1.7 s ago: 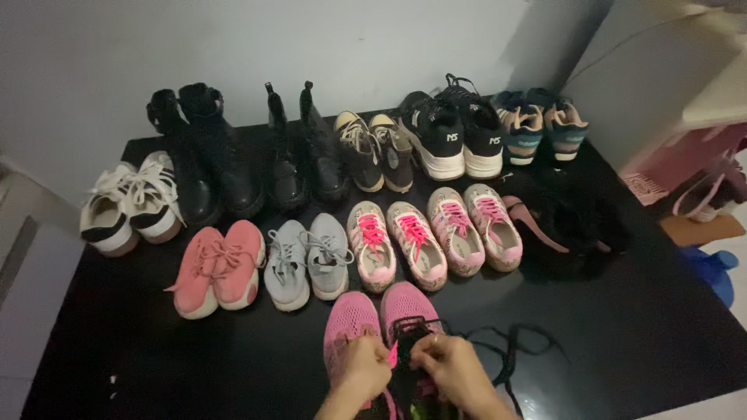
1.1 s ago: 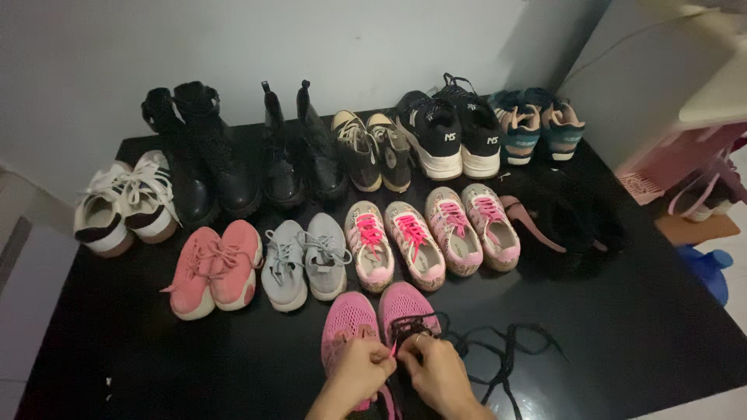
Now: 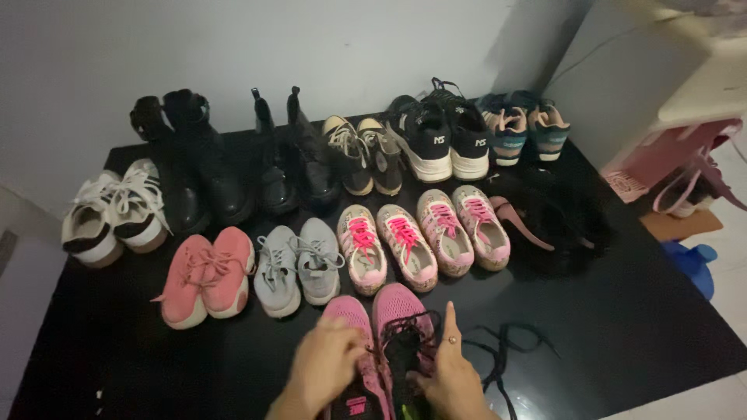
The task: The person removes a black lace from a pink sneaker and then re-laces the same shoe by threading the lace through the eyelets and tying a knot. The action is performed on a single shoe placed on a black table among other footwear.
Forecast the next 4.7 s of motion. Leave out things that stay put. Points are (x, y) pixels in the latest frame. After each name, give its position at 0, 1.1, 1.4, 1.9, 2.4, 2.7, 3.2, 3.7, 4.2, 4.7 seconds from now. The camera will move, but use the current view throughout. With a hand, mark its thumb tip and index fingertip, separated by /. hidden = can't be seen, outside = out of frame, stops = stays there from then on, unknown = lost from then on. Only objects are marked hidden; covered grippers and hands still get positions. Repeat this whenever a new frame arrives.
black shoelace: (406, 328) (475, 290) (475, 309) (417, 304) (402, 292) (401, 292) (396, 297) (390, 318) (382, 324) (384, 305)
left hand: (361, 351)/(357, 344) (473, 254)/(468, 250) (453, 328)/(448, 351) (390, 273)/(392, 288) (402, 339)/(398, 329) (413, 357)/(415, 348) (419, 353)/(418, 341) (411, 356)/(408, 352) (409, 370)/(404, 350) (410, 374)/(408, 367)
right hand: (411, 379)/(455, 300) (440, 297)/(437, 324) (515, 280)/(500, 300) (468, 370)/(470, 376) (440, 335)/(444, 337) (431, 346)/(435, 349) (431, 346)/(437, 353) (417, 342)/(426, 330) (400, 345)/(423, 322) (411, 326)/(413, 301)

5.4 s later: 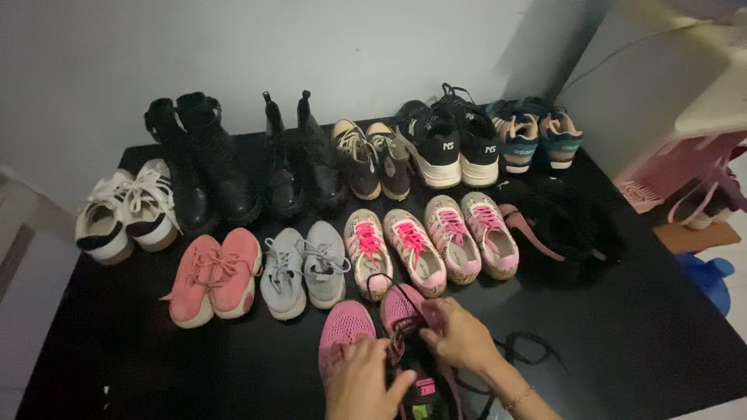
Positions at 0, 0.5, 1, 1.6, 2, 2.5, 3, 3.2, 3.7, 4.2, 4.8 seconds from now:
black shoelace: (403, 310) (402, 326) (355, 356) (413, 332) (414, 331) (416, 332) (412, 336) (413, 335) (419, 321) (410, 318) (414, 331)
left hand: (406, 376)/(386, 344) (394, 365)/(392, 361) (229, 356)/(238, 353) (382, 379)/(384, 377) (405, 375)/(398, 368) (400, 371)/(398, 374) (425, 383)/(419, 396) (399, 381)/(396, 395) (416, 312)/(422, 321) (367, 295)/(377, 304) (401, 338)/(405, 342)
right hand: (422, 337)/(424, 305) (417, 376)/(433, 295) (416, 372)/(430, 304) (435, 380)/(440, 368) (407, 404)/(422, 396) (441, 391)/(452, 394) (440, 417)/outside (462, 419)/(458, 413) (449, 349)/(442, 335) (457, 328)/(452, 334) (431, 365)/(442, 349)

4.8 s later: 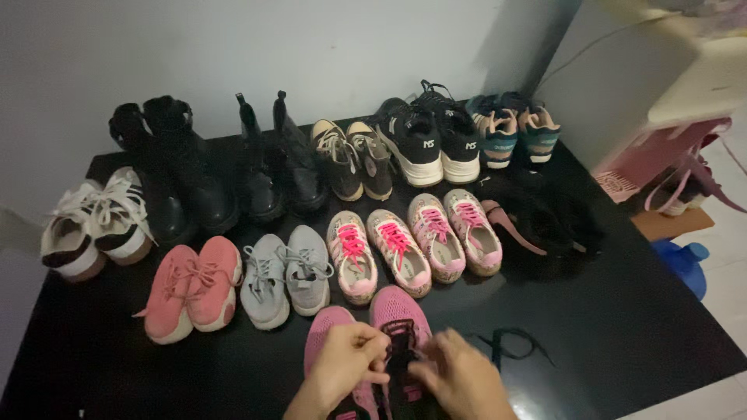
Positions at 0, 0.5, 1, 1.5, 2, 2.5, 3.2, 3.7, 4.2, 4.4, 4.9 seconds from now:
left hand: (384, 341)/(387, 345) (409, 364)/(406, 361) (419, 370)/(416, 371) (422, 367)/(416, 351) (412, 375)/(404, 358) (413, 384)/(420, 354) (425, 373)/(420, 361) (426, 365)/(423, 358) (388, 381)/(393, 342) (382, 382)/(376, 331) (387, 380)/(375, 327)
right hand: (413, 368)/(424, 350) (442, 363)/(436, 368) (436, 366)/(432, 369) (437, 366)/(436, 365) (436, 365)/(433, 365) (432, 372)/(430, 365) (431, 371)/(430, 366) (436, 369)/(437, 366) (441, 362)/(443, 359) (467, 353)/(463, 351) (600, 329)/(605, 330)

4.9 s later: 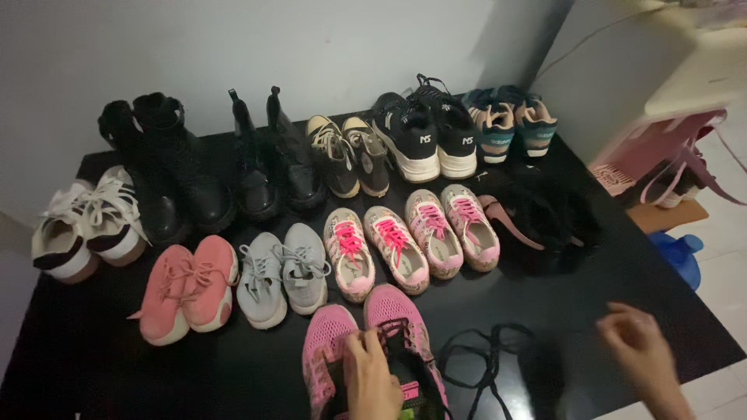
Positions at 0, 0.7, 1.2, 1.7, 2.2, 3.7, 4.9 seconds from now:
black shoelace: (404, 334) (396, 340) (397, 338) (391, 340) (393, 340) (395, 338) (385, 338)
left hand: (388, 379)/(375, 326) (392, 385)/(393, 393) (405, 374)/(413, 390) (397, 363)/(410, 369) (395, 350)/(379, 397) (379, 390)/(374, 385) (327, 363)/(330, 357)
right hand: (602, 326)/(607, 326) (442, 407)/(447, 388) (419, 414)/(409, 386) (415, 348)/(415, 332) (416, 364)/(408, 341) (402, 383)/(400, 382) (388, 417)/(431, 316)

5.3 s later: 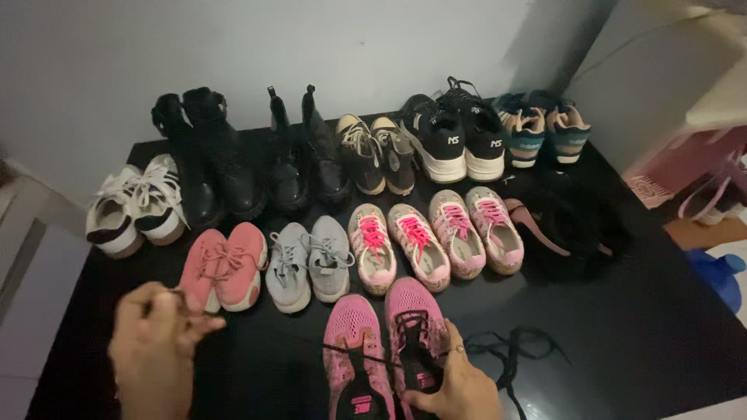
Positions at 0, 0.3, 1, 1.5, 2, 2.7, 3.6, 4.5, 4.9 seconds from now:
black shoelace: (364, 354) (401, 334) (412, 328) (410, 325) (412, 329) (411, 327) (412, 328) stops
left hand: (167, 296)/(171, 290) (332, 346)/(319, 326) (407, 374)/(399, 365) (404, 373)/(391, 358) (397, 375)/(386, 369) (395, 368)/(385, 364) (391, 366)/(384, 365) (424, 369)/(422, 344) (426, 357)/(421, 350)
right hand: (407, 399)/(450, 316) (423, 360)/(425, 333) (418, 355)/(418, 358) (420, 373)/(416, 362) (416, 371)/(417, 364) (437, 364)/(439, 362) (452, 372)/(450, 370) (438, 369)/(438, 347) (433, 380)/(440, 373)

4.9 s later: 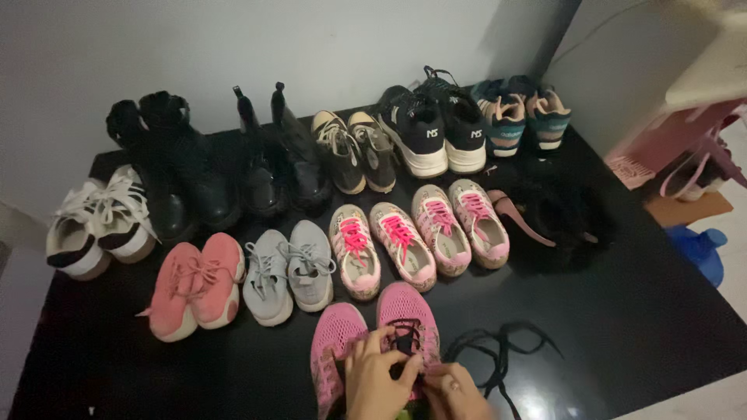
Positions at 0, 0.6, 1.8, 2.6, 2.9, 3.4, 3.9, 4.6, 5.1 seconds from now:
black shoelace: (404, 335) (405, 332) (385, 344) (403, 331) (402, 333) (407, 332) stops
left hand: (414, 365)/(408, 359) (406, 383)/(413, 357) (348, 338)/(338, 337) (330, 325)/(319, 326) (394, 342)/(397, 337) (401, 344)/(405, 343) (423, 337)/(409, 347) (416, 354)/(419, 354) (413, 351)/(399, 356)
right hand: (423, 388)/(429, 381) (426, 382)/(436, 370) (436, 377)/(462, 332) (449, 368)/(464, 335) (439, 371)/(436, 358) (446, 361)/(438, 356) (443, 361)/(436, 355) (437, 366)/(425, 340) (441, 361)/(438, 356)

